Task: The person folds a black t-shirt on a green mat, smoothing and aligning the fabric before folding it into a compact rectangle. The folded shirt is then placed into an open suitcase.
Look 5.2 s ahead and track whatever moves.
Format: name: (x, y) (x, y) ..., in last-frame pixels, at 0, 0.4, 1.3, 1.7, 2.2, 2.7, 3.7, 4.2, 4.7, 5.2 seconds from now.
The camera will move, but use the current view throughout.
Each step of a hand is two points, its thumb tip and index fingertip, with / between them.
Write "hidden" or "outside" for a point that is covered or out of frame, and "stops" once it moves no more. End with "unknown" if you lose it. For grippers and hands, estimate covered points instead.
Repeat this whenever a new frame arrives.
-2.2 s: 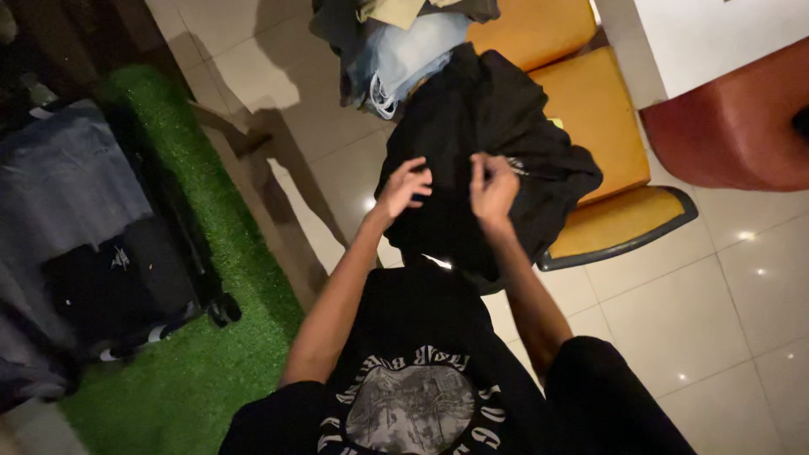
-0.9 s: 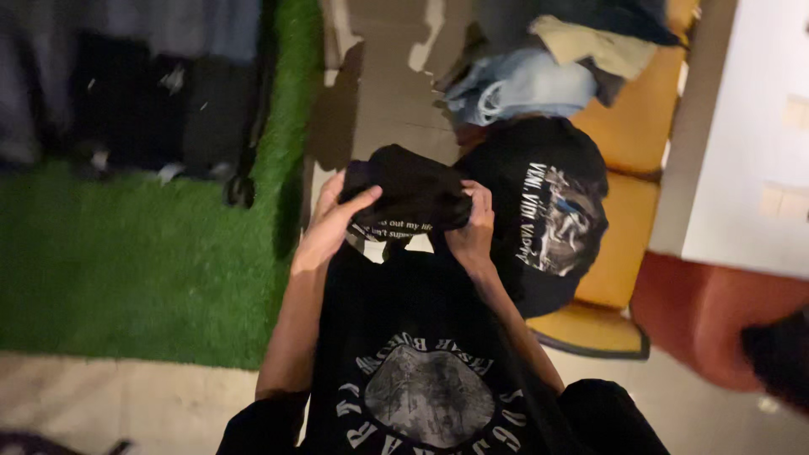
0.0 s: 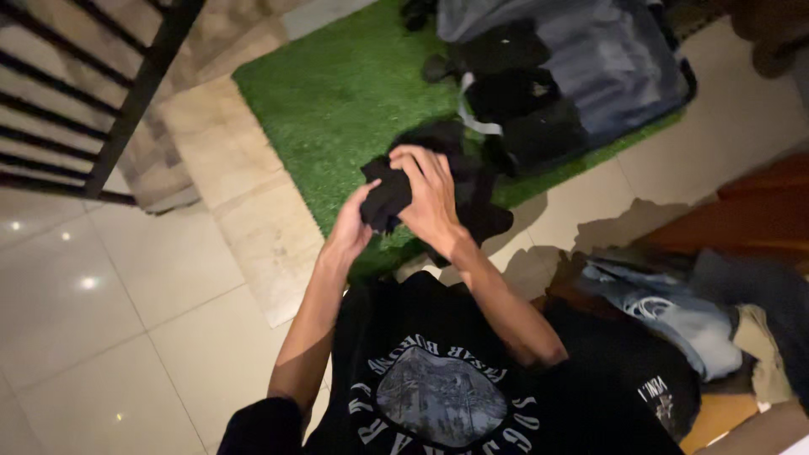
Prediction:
black t-shirt: (423, 190) (356, 149) (351, 137) (317, 143) (323, 168) (321, 192) (331, 171) (298, 149) (322, 136) (334, 126)
left hand: (373, 181)/(390, 177) (328, 205)/(319, 190) (321, 159)/(307, 138) (256, 235)/(245, 224) (304, 241)/(297, 249) (283, 276)/(266, 272) (301, 225)/(271, 220) (301, 220)/(269, 214) (321, 226)/(273, 205) (316, 220)/(292, 207)
right hand: (391, 192)/(396, 166) (376, 204)/(370, 143) (425, 153)/(426, 138) (433, 116)/(434, 95) (408, 143)/(405, 106) (424, 162)/(425, 132) (352, 72)/(355, 73) (262, 13)/outside (426, 126)/(441, 81) (419, 171)/(443, 117)

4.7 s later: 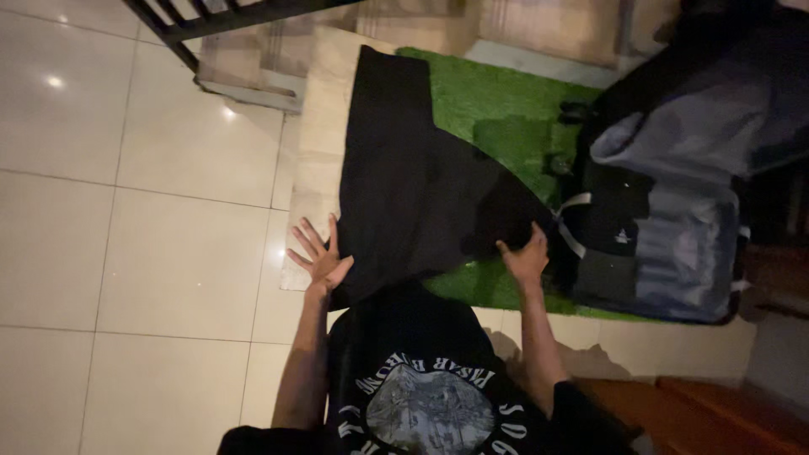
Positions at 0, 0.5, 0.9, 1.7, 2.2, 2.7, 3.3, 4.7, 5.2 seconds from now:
left hand: (358, 263)/(330, 217) (356, 254)/(343, 228) (343, 246)/(333, 237) (336, 225)/(336, 206) (349, 250)/(339, 248) (328, 222)/(326, 218) (341, 244)/(333, 227) (357, 240)/(334, 212) (346, 245)/(333, 232)
right hand: (498, 242)/(534, 219) (465, 269)/(510, 239) (466, 267)/(512, 238) (463, 266)/(508, 236) (465, 263)/(510, 234) (464, 261)/(509, 231) (466, 262)/(508, 232) (541, 222)/(562, 232) (575, 172)/(585, 170)

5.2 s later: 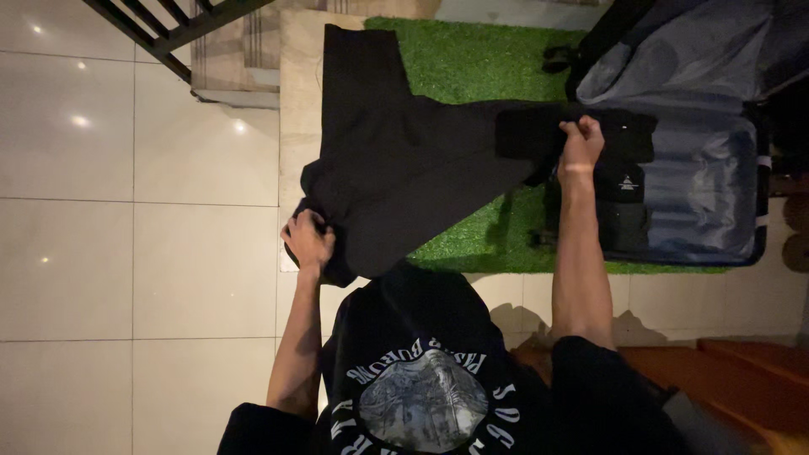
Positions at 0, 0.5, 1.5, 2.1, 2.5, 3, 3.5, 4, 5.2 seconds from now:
black t-shirt: (404, 164) (401, 168) (400, 156) (385, 142) (382, 153) (388, 156) (386, 154) (390, 155) (400, 161)
left hand: (332, 230)/(318, 218) (336, 188)/(297, 174) (323, 81)/(316, 75) (338, 175)/(300, 156) (360, 223)/(336, 201) (363, 226)/(340, 201) (360, 228)/(342, 202) (358, 234)/(344, 208) (361, 235)/(346, 210)
right hand: (564, 120)/(576, 116) (517, 220)/(535, 217) (523, 207)/(539, 209) (507, 192)/(533, 182) (523, 144)/(527, 148) (505, 212)/(541, 189) (568, 152)/(565, 145) (502, 194)/(520, 198) (505, 226)/(541, 230)

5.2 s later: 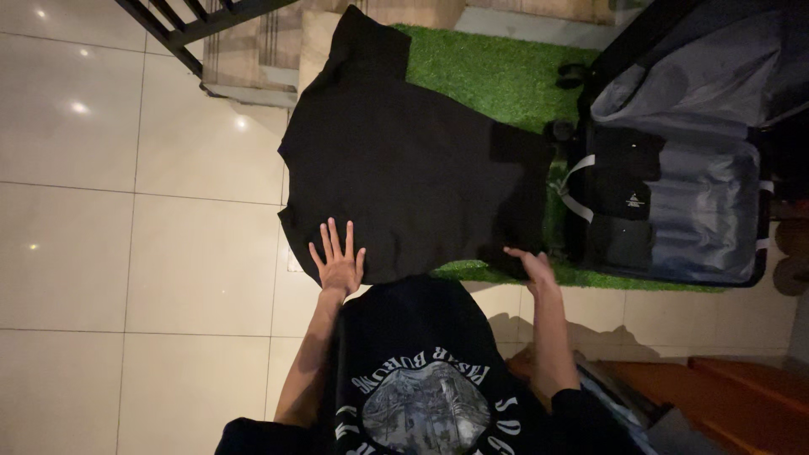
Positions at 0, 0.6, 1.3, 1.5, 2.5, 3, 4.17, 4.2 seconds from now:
left hand: (362, 250)/(348, 223) (360, 249)/(347, 220) (292, 234)/(290, 237) (301, 241)/(303, 246) (310, 275)/(300, 257) (309, 272)/(297, 267) (326, 77)/(296, 61) (328, 76)/(297, 58)
right hand: (506, 247)/(542, 252) (529, 252)/(538, 252) (554, 247)/(551, 243) (547, 249)/(541, 245) (547, 259)/(548, 268) (544, 261)/(554, 271) (525, 149)/(532, 135) (523, 149)/(531, 136)

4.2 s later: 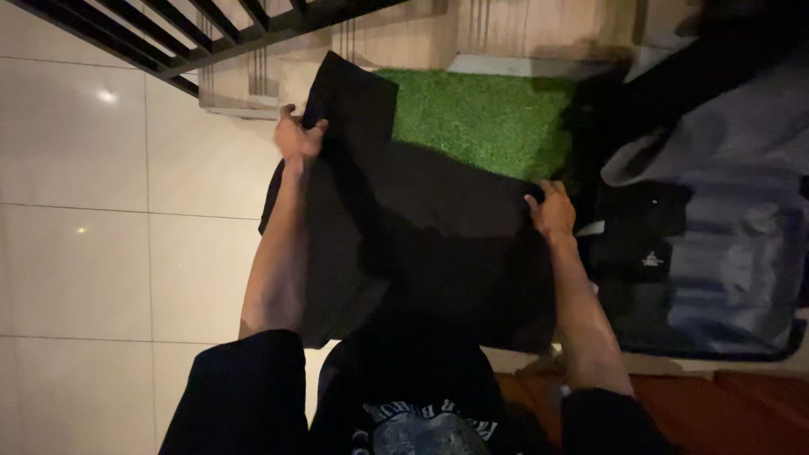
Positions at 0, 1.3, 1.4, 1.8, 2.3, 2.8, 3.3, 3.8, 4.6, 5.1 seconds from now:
black t-shirt: (398, 236) (397, 208) (400, 206) (410, 208) (424, 211) (421, 210) (419, 215) (423, 212) (433, 226) (383, 214)
left hand: (323, 122)/(290, 105) (358, 277)/(333, 248) (361, 281)/(339, 253) (356, 292)/(342, 262) (359, 295)/(342, 267) (352, 290)/(332, 263) (348, 289)/(331, 264) (359, 285)/(339, 268) (357, 287)/(335, 271) (285, 296)/(281, 293)
right hand: (529, 197)/(539, 183) (481, 271)/(508, 246) (483, 275)/(509, 251) (503, 295)/(530, 274) (549, 308)/(572, 324) (563, 313)/(563, 314) (549, 323)/(570, 321) (549, 216)/(582, 204) (570, 224)/(615, 211) (431, 312)/(457, 273)

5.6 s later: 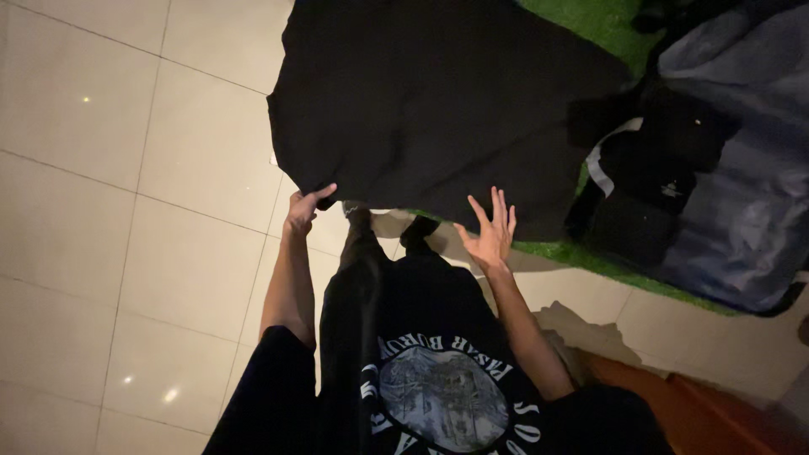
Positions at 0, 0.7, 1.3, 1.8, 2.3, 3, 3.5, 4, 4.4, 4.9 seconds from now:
black t-shirt: (430, 107) (479, 129) (483, 142) (481, 132) (477, 132) stops
left hand: (332, 188)/(324, 188) (362, 216)/(363, 204) (380, 231)/(381, 228) (394, 216)/(402, 220) (386, 208)/(405, 223) (376, 219)/(365, 171) (383, 220)/(400, 193) (396, 162)/(382, 152) (355, 194)/(347, 183) (357, 200)/(343, 184)
right hand: (454, 226)/(470, 197) (454, 222)/(457, 208) (395, 264)/(413, 221) (397, 258)/(414, 216) (396, 254)/(410, 221) (439, 221)/(440, 216) (434, 240)/(432, 219) (451, 180)/(452, 195) (427, 210)/(440, 207) (434, 213)/(445, 207)

